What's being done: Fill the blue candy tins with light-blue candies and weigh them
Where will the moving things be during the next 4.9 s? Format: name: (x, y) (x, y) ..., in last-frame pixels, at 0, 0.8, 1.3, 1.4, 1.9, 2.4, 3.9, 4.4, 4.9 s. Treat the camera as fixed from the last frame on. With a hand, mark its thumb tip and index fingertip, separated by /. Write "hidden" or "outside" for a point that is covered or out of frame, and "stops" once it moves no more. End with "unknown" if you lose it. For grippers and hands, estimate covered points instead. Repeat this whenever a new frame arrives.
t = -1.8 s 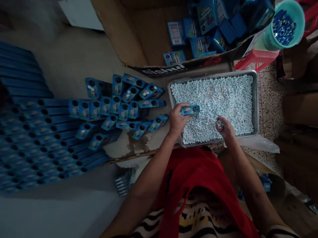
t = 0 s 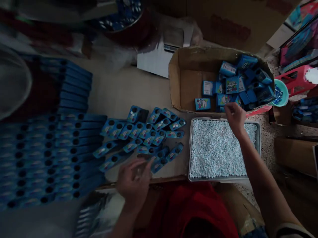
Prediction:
blue candy tin: (203, 104) (191, 87) (207, 136) (209, 139) (212, 149) (213, 157) (213, 142) (218, 139) (223, 137)
blue candy tin: (208, 88) (215, 84) (228, 139) (231, 141) (235, 157) (225, 170) (212, 149) (218, 147) (224, 145)
left hand: (156, 157)/(146, 157) (192, 103)/(189, 83) (210, 136)/(206, 134) (210, 135)/(208, 139) (210, 145)/(207, 145) (210, 152)/(211, 154) (217, 153)/(211, 145) unknown
right hand: (224, 107)/(222, 107) (205, 95)/(223, 72) (238, 144)/(226, 132) (237, 143)/(228, 136) (239, 164)/(237, 153) (230, 178)/(229, 164) (228, 157)/(231, 146) (236, 149)/(241, 145) (233, 143)/(227, 138)

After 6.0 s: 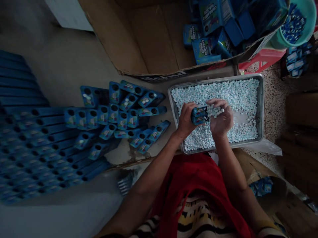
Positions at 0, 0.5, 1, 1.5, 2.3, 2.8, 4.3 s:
blue candy tin: (200, 112) (195, 107) (216, 106) (204, 117) (198, 114) (190, 108) (196, 119)
blue candy tin: (201, 119) (194, 115) (214, 112) (205, 127) (198, 124) (192, 116) (191, 113)
left hand: (207, 123)/(198, 107) (201, 122)/(194, 102) (214, 123)/(214, 99) (208, 132)/(202, 113) (204, 127)/(194, 108) (197, 125)/(186, 105) (195, 121)/(189, 109)
right hand: (230, 105)/(216, 108) (233, 105)/(224, 100) (225, 98)/(222, 95) (242, 117)/(234, 119) (223, 126)/(216, 120) (208, 110)/(213, 105) (205, 100)/(209, 96)

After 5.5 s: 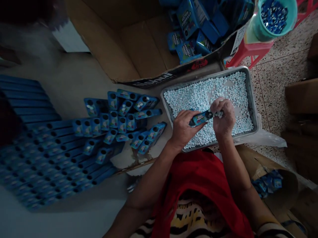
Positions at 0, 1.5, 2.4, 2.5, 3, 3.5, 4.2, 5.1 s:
blue candy tin: (186, 115) (186, 115) (185, 120) (187, 122) (180, 122) (192, 120) (193, 116) (186, 122)
blue candy tin: (200, 119) (196, 127) (123, 154) stops
left hand: (207, 122)/(202, 114) (202, 127)/(199, 120) unknown
right hand: (228, 99)/(219, 113) (203, 126)/(197, 126) (194, 121)/(186, 116) (192, 123)/(186, 118) (198, 106)/(200, 105) (202, 101)/(203, 113) (210, 114)/(212, 113) (203, 119)/(205, 117)

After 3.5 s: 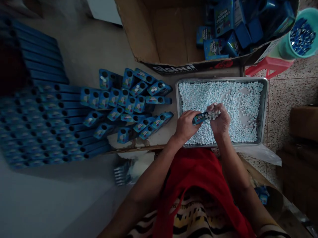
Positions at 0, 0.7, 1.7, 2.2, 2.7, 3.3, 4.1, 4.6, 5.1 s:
blue candy tin: (200, 118) (202, 115) (197, 118) (107, 148) (93, 132) (100, 137) (108, 143) stops
blue candy tin: (224, 19) (224, 19) (224, 19) (224, 19) (228, 21) (230, 73) (222, 105) (211, 116) (213, 120)
blue candy tin: hidden hidden hidden (202, 29) (202, 29) (209, 17) (194, 103) (200, 117) (200, 121)
left hand: (200, 122)/(201, 114) (201, 117)/(201, 111) (194, 124)/(187, 119) (96, 149)/(81, 161) (82, 118)/(57, 105) (210, 25)/(206, 3) (193, 83)/(195, 91) (200, 105)/(203, 108) (202, 105)/(206, 111)
right hand: (221, 103)/(217, 114) (220, 117)/(222, 117) (212, 121)/(214, 119) (195, 67)/(194, 60) (218, 20)/(235, 1) (225, 67)/(231, 69) (226, 104)/(226, 104) (215, 115)/(215, 118) (212, 121)/(213, 119)

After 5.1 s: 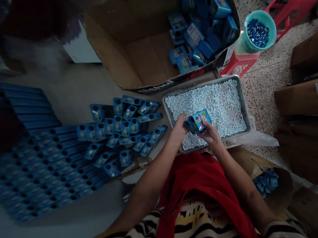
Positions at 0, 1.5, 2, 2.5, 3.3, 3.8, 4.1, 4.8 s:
blue candy tin: (202, 120) (179, 111) (199, 111) (191, 114) (193, 123) (191, 122) (191, 121) (183, 107)
blue candy tin: (191, 124) (167, 109) (191, 107) (184, 107) (190, 118) (188, 118) (189, 117) (177, 104)
left hand: (188, 110)/(194, 114) (182, 111)/(165, 109) (198, 111)/(191, 109) (199, 117)/(184, 108) (198, 127)/(191, 114) (196, 124)/(191, 111) (193, 126)/(187, 113) (191, 108)/(177, 102)
right hand: (201, 121)/(202, 119) (207, 112)/(205, 106) (211, 112)/(209, 105) unknown

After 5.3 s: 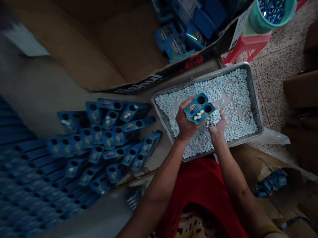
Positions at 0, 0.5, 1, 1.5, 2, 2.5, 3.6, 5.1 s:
blue candy tin: (204, 114) (190, 128) (191, 130) (183, 122) (187, 126) (185, 129) (182, 128) (191, 124)
blue candy tin: (196, 106) (187, 121) (188, 124) (177, 115) (182, 119) (181, 122) (176, 121) (183, 119)
left hand: (208, 117)/(191, 101) (195, 131)/(187, 117) (195, 132)/(187, 116) (190, 127)/(175, 111) (190, 129)/(179, 117) (190, 131)/(179, 117) (186, 131)/(173, 117) (185, 124)/(181, 115)
right hand: (218, 109)/(216, 108) (215, 113)/(206, 115) (215, 119)/(195, 121) (196, 129)/(197, 117) (207, 106)/(201, 109) (204, 116)/(191, 114) (205, 107)/(201, 111) (201, 107)/(203, 101)

